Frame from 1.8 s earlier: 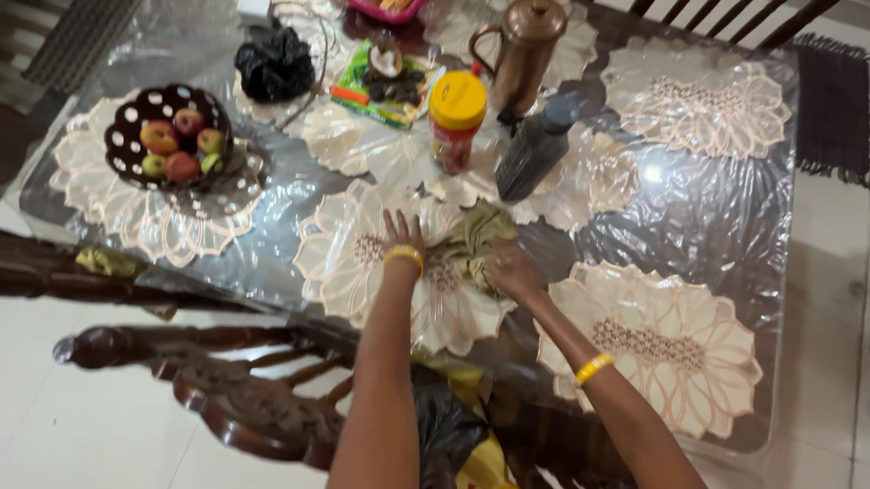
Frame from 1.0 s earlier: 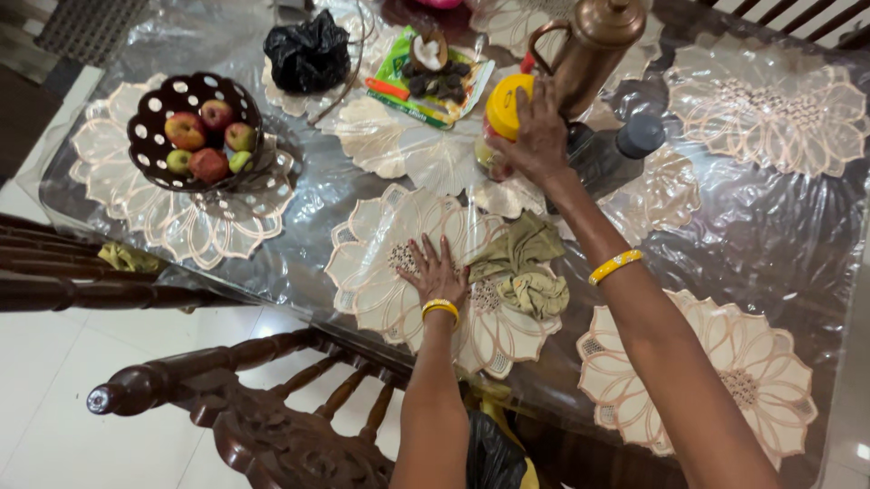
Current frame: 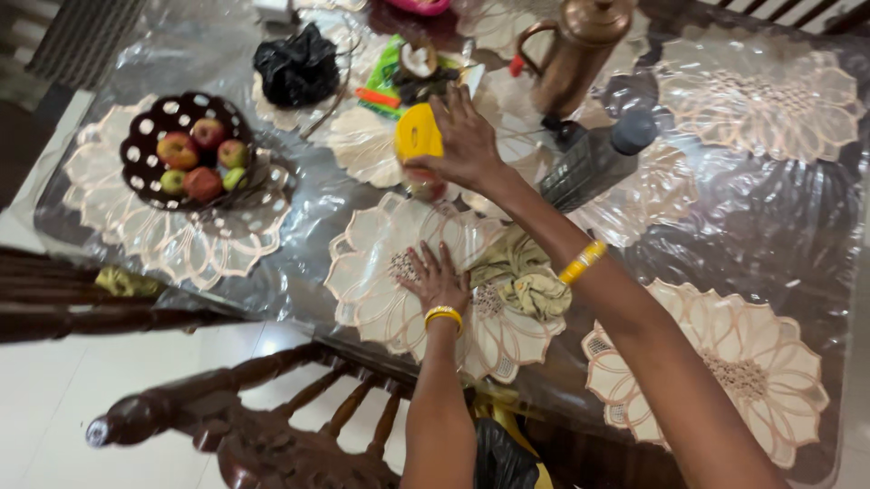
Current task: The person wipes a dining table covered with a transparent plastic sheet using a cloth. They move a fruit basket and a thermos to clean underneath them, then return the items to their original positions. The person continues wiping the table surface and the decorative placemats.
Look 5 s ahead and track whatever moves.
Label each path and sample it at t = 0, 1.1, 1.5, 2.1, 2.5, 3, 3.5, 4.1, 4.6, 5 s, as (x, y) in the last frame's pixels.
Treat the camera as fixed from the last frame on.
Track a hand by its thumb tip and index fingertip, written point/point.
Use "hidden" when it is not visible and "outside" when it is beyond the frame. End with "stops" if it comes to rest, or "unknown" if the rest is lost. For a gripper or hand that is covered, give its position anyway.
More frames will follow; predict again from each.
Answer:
olive green cloth: (521, 276) (521, 276) (521, 276) (521, 276) (521, 276) (521, 276) (521, 276) (512, 283) (520, 333) (605, 398)
grey translucent water bottle: (595, 163) (467, 119) (470, 113) (470, 113) (470, 113) (470, 113) (470, 113) (470, 113) hidden hidden
small black bottle: (564, 133) (564, 133) (578, 133) (559, 208) (519, 195) (474, 185) (461, 181) stops
right hand: (416, 165)/(439, 97) (456, 91)/(478, 44) (552, 115)/(566, 112) (553, 216)/(577, 198) (517, 204)/(523, 195) (465, 184)/(481, 158) (493, 213)/(519, 179) (538, 287)/(535, 274) (540, 350)/(531, 333) (632, 417)/(606, 388)

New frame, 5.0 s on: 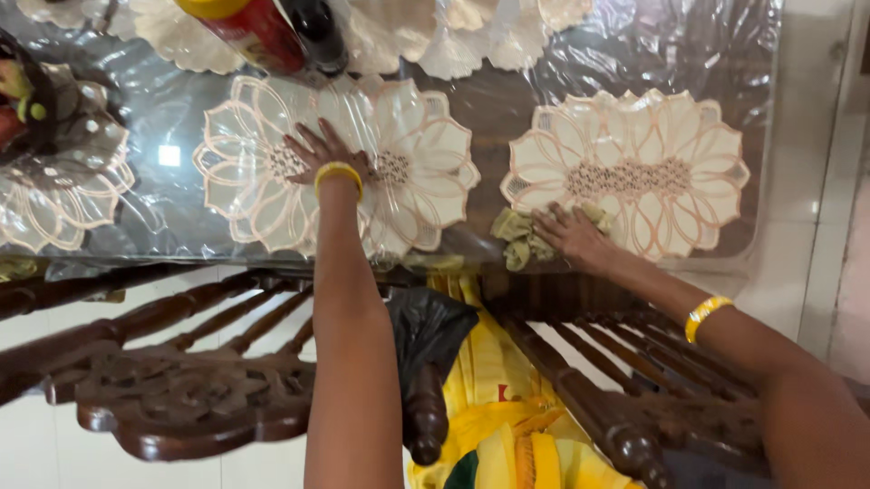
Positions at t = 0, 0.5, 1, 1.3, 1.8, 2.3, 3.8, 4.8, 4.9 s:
olive green cloth: (530, 234) (532, 235) (536, 238) (594, 246) (694, 261) (698, 261) (704, 195) (701, 179) (698, 179)
transparent plastic table sheet: (367, 82) (367, 82) (367, 82) (367, 82) (367, 82) (367, 82) (367, 82) (619, 6) (617, 12)
left hand: (362, 155)/(319, 118) (421, 122)/(396, 114) (647, 143)/(632, 87) (777, 354)/(780, 298) (810, 418)/(794, 376) (766, 403)/(735, 370) (653, 190)/(641, 184) (622, 265)/(614, 259) (628, 264)/(617, 261)
right hand: (565, 245)/(535, 226) (560, 246)/(533, 222) (559, 246)/(533, 221) (581, 249)/(558, 227) (711, 274)/(696, 249) (703, 263)/(694, 246) (704, 202)/(688, 182) (714, 180)/(679, 164) (715, 172)/(680, 160)

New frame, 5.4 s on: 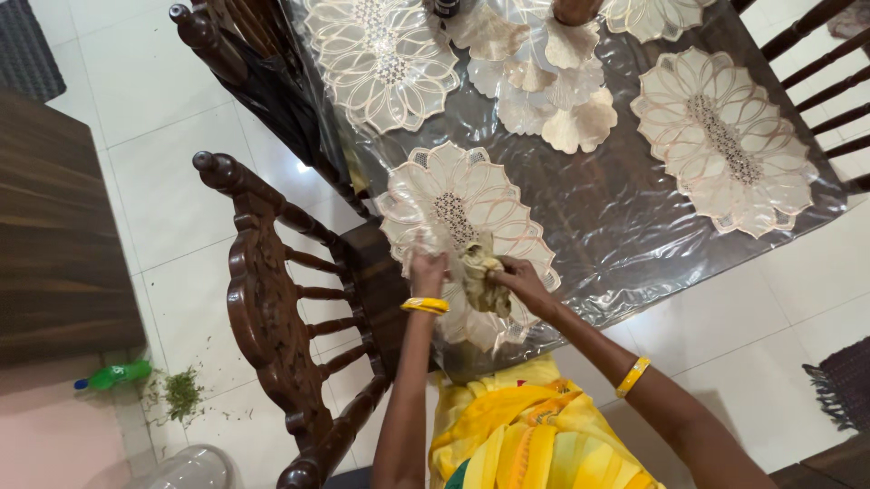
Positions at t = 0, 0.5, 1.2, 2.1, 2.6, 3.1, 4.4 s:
olive green cloth: (483, 276) (568, 177) hidden (552, 24) (575, 84) (537, 145) (537, 145)
transparent plastic table sheet: (551, 143) (556, 98) (568, 42) (562, 74) stops
left hand: (446, 256)/(423, 234) (532, 158)/(504, 134) (535, 148)/(504, 115) (553, 153)/(540, 124) (551, 120)/(530, 90) (509, 164)/(505, 143) (452, 111)/(443, 81)
right hand: (491, 275)/(486, 262) (560, 181)/(555, 170) (691, 26)/(696, 24) (576, 12)/(571, 14) (610, 53)/(592, 36) (498, 102)/(495, 84) (480, 100)/(472, 88)

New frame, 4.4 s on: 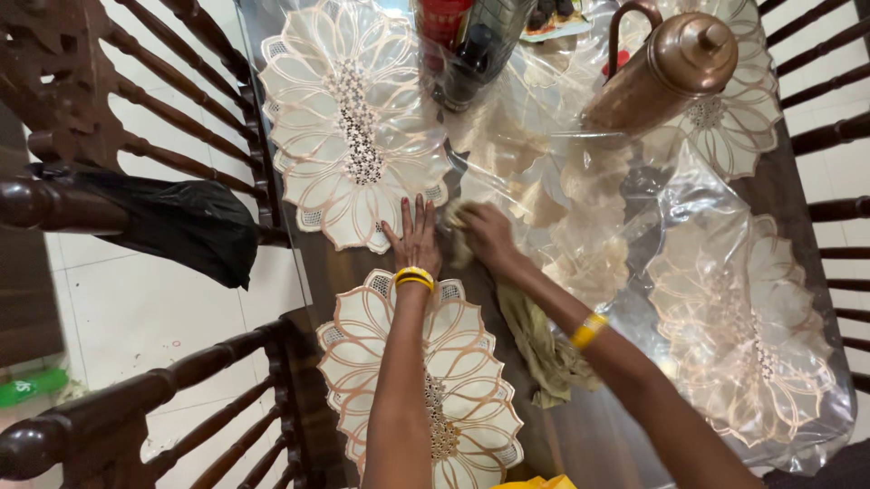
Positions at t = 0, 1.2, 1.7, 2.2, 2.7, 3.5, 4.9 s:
olive green cloth: (527, 319) (531, 344) (521, 305) (522, 301) (524, 296) (515, 284) (496, 324)
left hand: (433, 235)/(427, 198) (447, 234)/(431, 197) (449, 237)/(431, 198) (450, 239)/(441, 201) (450, 234)/(441, 198) (422, 233)/(420, 195) (406, 216)/(380, 189)
right hand: (469, 236)/(462, 220) (499, 299)/(496, 284) (489, 226)/(502, 193) (483, 194)/(480, 174) (490, 181)/(487, 158) (459, 262)/(447, 237) (495, 278)/(486, 259)

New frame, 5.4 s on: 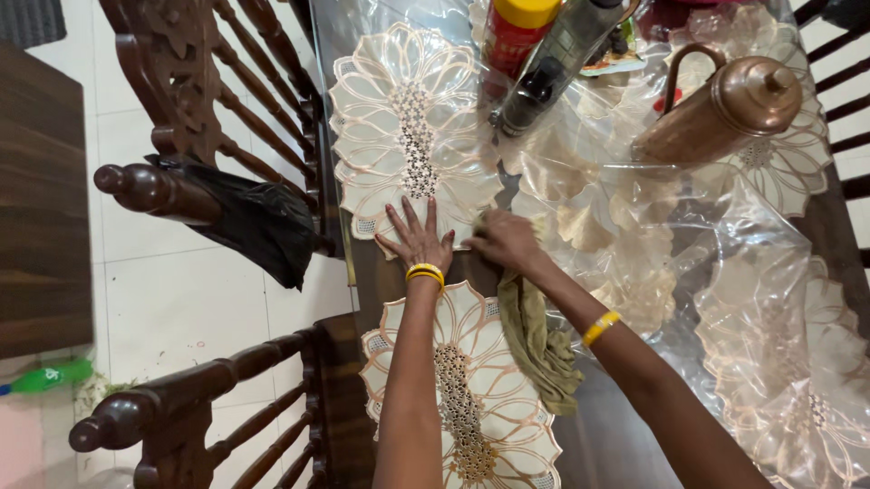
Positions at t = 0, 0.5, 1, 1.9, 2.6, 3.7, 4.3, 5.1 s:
olive green cloth: (530, 323) (531, 325) (534, 319) (533, 311) (536, 280) stops
red jar with yellow lid: (515, 34) (515, 34) (515, 34) (515, 34) (511, 14) outside (651, 50) (660, 53)
grey translucent water bottle: (564, 57) (564, 57) (564, 57) (564, 57) (564, 57) (564, 57) (564, 57) (580, 18)
left hand: (453, 234)/(432, 201) (453, 232)/(434, 196) (458, 229)/(433, 191) (447, 181)/(428, 146) (467, 155)/(425, 126) (470, 152)/(435, 129) (470, 152)/(423, 123) (468, 152)/(434, 129)
right hand: (478, 239)/(497, 227) (488, 232)/(496, 223) (501, 224)/(504, 215) (497, 227)/(499, 216) (491, 36)/outside outside (649, 55)/outside outside

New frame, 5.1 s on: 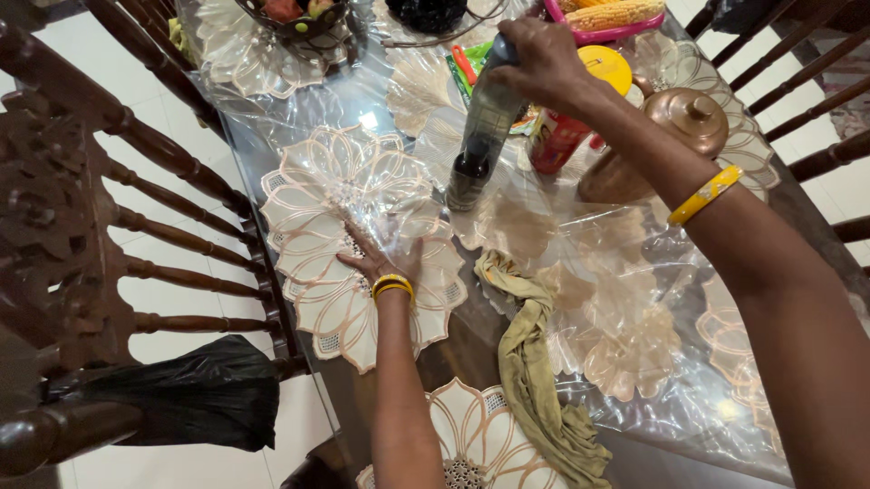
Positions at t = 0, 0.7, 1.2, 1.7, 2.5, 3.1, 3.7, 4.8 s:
grey translucent water bottle: (489, 109) (524, 97) stops
small black bottle: (468, 177) (468, 177) (446, 123) (461, 112) stops
transparent plastic table sheet: (557, 224) (557, 224) (557, 224) (533, 221) (550, 226) (542, 226) (551, 231) (565, 243)
left hand: (421, 241)/(381, 225) (422, 241)/(386, 222) (420, 241)/(382, 219) (419, 252)/(392, 224) (422, 241)/(389, 211) (417, 235)/(388, 205) (414, 231)/(389, 204) (417, 337)/(389, 306)
right hand: (494, 74)/(503, 33) (468, 132)/(483, 127) (459, 101)/(453, 100) (405, 249)/(411, 208) (438, 136)/(453, 146) (440, 147)/(444, 150) (438, 150)/(444, 159) (420, 182)/(429, 178)

